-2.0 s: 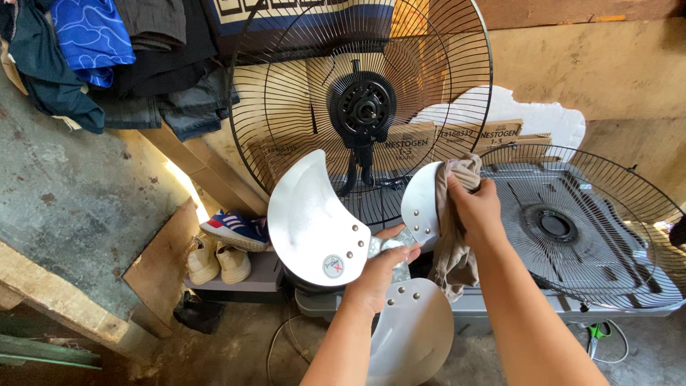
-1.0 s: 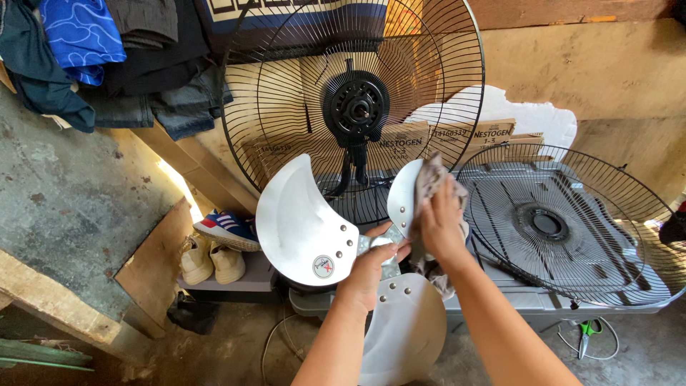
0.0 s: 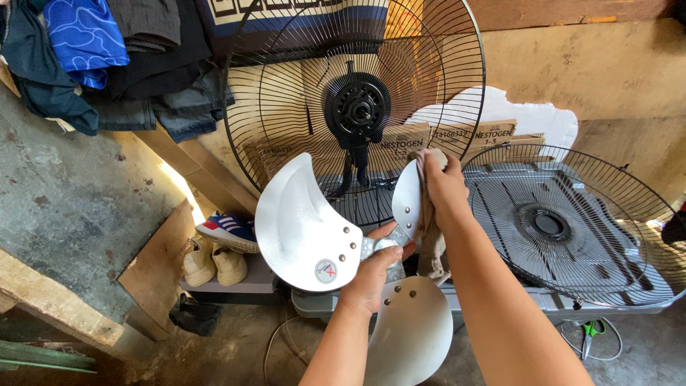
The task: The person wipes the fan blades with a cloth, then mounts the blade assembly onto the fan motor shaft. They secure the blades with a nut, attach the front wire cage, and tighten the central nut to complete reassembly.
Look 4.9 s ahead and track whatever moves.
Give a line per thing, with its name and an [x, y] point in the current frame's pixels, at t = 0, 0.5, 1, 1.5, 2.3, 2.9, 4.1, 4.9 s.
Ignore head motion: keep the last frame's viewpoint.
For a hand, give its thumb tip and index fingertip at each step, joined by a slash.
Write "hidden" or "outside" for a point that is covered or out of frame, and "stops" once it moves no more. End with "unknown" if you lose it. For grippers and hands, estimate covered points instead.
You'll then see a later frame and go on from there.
silver three-blade fan propeller: [387, 250] [382, 248] [374, 243] [372, 239] [374, 237] [367, 235] [358, 232] [376, 237]
beige cloth: [431, 212] [456, 226] [470, 221] [457, 221] [446, 216] [443, 206] [369, 256] [379, 242]
left hand: [397, 252]/[396, 226] [393, 247]/[396, 225] [384, 245]/[387, 224] [381, 237]/[380, 217] [368, 220]/[382, 210] [342, 216]/[369, 205] [323, 220]/[368, 199] [344, 219]/[399, 218]
right hand: [427, 154]/[444, 154] [463, 159]/[458, 178] [471, 167]/[469, 172] [469, 190]/[466, 183] [460, 189]/[445, 189] [453, 199]/[449, 192] [385, 288]/[371, 273] [394, 269]/[368, 237]

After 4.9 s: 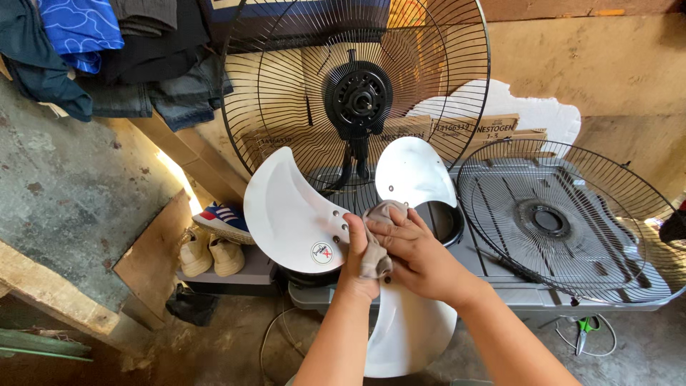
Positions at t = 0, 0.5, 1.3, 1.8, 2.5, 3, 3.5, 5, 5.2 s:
silver three-blade fan propeller: [375, 233] [367, 231] [380, 230] [386, 213] [410, 198] [406, 198] [391, 211] [404, 244] [416, 254]
beige cloth: [378, 238] [370, 229] [400, 239] [397, 245] [421, 227] [415, 227] [432, 244] [467, 186] [457, 186]
left hand: [342, 214]/[399, 214] [324, 221]/[381, 203] [329, 219]/[382, 206] [382, 212]/[394, 213] [351, 228]/[356, 203] [365, 213]/[374, 199] [351, 205]/[357, 197] [393, 217]/[394, 211] [408, 229]/[407, 203]
right hand: [393, 266]/[367, 233] [381, 263]/[369, 215] [421, 240]/[405, 236] [408, 244]/[402, 230] [426, 224]/[420, 213] [420, 225]/[416, 213] [431, 218]/[428, 208] [488, 182]/[498, 163] [465, 178]/[482, 156]

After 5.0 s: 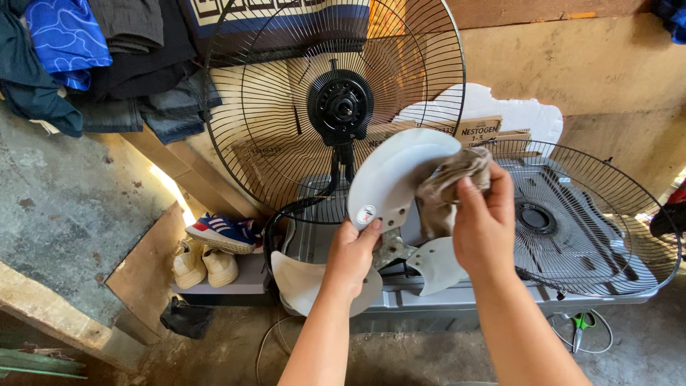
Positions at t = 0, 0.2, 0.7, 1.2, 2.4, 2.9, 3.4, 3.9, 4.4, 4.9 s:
silver three-blade fan propeller: [391, 247] [402, 255] [420, 263] [420, 267] [419, 269] [416, 272] [424, 261] [441, 251] [425, 245] [412, 253]
beige cloth: [446, 188] [436, 188] [432, 185] [438, 192] [446, 196] [461, 194] [482, 194] [499, 195] [496, 198] [503, 199]
left hand: [379, 220]/[381, 215] [393, 231]/[392, 207] [411, 245]/[410, 197] [405, 254]/[413, 211] [403, 256]/[412, 215] [406, 258]/[416, 221] [426, 253]/[434, 223] [392, 221]/[394, 243] [410, 227]/[442, 250] [408, 250]/[431, 244]
right hand: [466, 183]/[474, 165] [443, 180]/[457, 159] [416, 192]/[439, 159] [410, 195]/[447, 160] [415, 188]/[461, 163] [482, 158]/[475, 165] [527, 160]/[509, 159] [562, 156]/[548, 168] [538, 171]/[539, 186] [560, 146]/[548, 167]

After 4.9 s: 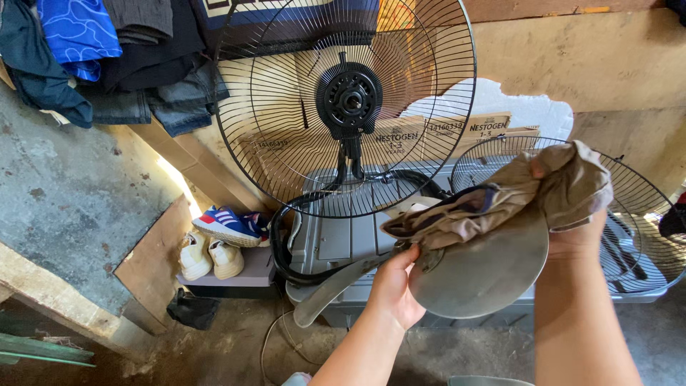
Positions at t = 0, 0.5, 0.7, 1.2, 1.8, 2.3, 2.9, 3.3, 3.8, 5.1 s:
silver three-blade fan propeller: [420, 249] [401, 258] [415, 263] [419, 258] [400, 239] [405, 234] [403, 234] [392, 231] [409, 250] [383, 230]
beige cloth: [514, 196] [540, 199] [534, 201] [514, 203] [374, 221] [394, 214] [395, 221] [403, 212] [428, 213] [399, 235]
left hand: [416, 246]/[439, 240] [418, 268]/[427, 264] [426, 281]/[433, 279] [433, 283]/[444, 277] [419, 258]/[421, 234] [426, 264]/[433, 252] [425, 259]/[420, 228] [391, 218]/[406, 212] [411, 234]/[421, 229] [369, 215]/[386, 199]
right hand: [577, 144]/[563, 165] [604, 149]/[564, 161] [605, 147]/[566, 163] [562, 159]/[534, 149] [392, 232]/[379, 209] [415, 220]/[394, 185] [416, 219]/[397, 190] [412, 216]/[420, 167] [436, 187]/[448, 156] [394, 247]/[396, 208]

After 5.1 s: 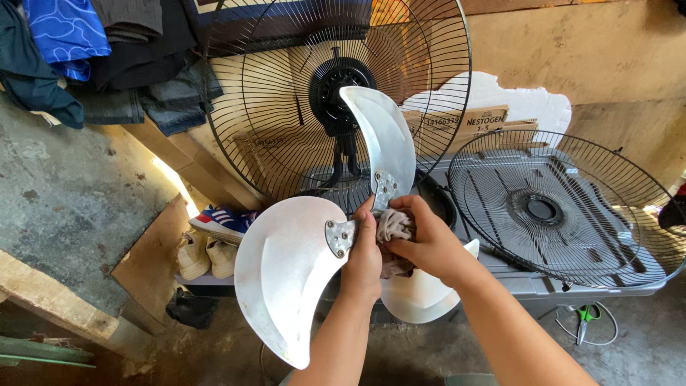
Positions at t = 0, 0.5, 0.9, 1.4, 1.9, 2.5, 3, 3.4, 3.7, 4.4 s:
silver three-blade fan propeller: [377, 227] [387, 223] [393, 230] [395, 235] [395, 237] [392, 234] [383, 224] stops
beige cloth: [394, 233] [406, 226] [410, 230] [413, 223] [413, 225] [411, 224] [417, 232] [403, 237] [399, 232] [397, 237]
left hand: [363, 213]/[380, 196] [366, 213]/[389, 194] [380, 212]/[398, 204] [386, 216]/[408, 194] [390, 216]/[408, 196] [381, 219]/[404, 198] [357, 207]/[386, 197] [362, 208]/[389, 194] [351, 210]/[387, 192] [360, 216]/[397, 194]
right hand: [389, 245]/[391, 205] [403, 211]/[411, 200] [402, 220]/[420, 186] [404, 219]/[417, 184] [406, 220]/[416, 192] [404, 215]/[414, 194] [417, 226]/[414, 198] [397, 238]/[397, 213] [397, 226]/[402, 211] [389, 238]/[400, 193]

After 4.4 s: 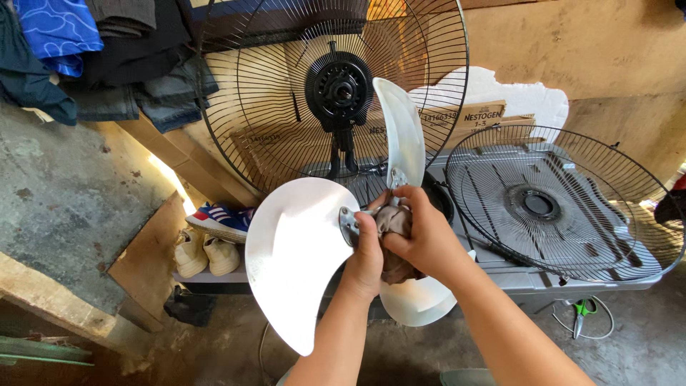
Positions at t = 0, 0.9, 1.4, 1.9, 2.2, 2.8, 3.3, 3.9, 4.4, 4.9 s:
silver three-blade fan propeller: [381, 221] [372, 218] [383, 218] [389, 217] [382, 214] [382, 218] [380, 213] [357, 203] [347, 202] [345, 202]
beige cloth: [394, 236] [385, 239] [397, 217] [406, 222] [437, 212] [451, 215] [451, 210] [408, 239] [412, 226] [432, 220]
left hand: [357, 215]/[394, 192] [337, 207]/[382, 191] [363, 214]/[394, 190] [362, 208]/[402, 191] [335, 200]/[392, 186] [340, 204]/[380, 177] [352, 202]/[376, 179] [320, 202]/[329, 174] [313, 204]/[335, 176] [310, 198]/[337, 170]
right hand: [387, 236]/[397, 191] [385, 239]/[383, 208] [389, 218]/[403, 211] [413, 199]/[419, 195] [450, 185]/[455, 175] [471, 184]/[472, 173] [470, 197]/[478, 168] [433, 234]/[427, 191] [410, 219]/[420, 187] [426, 193]/[445, 189]

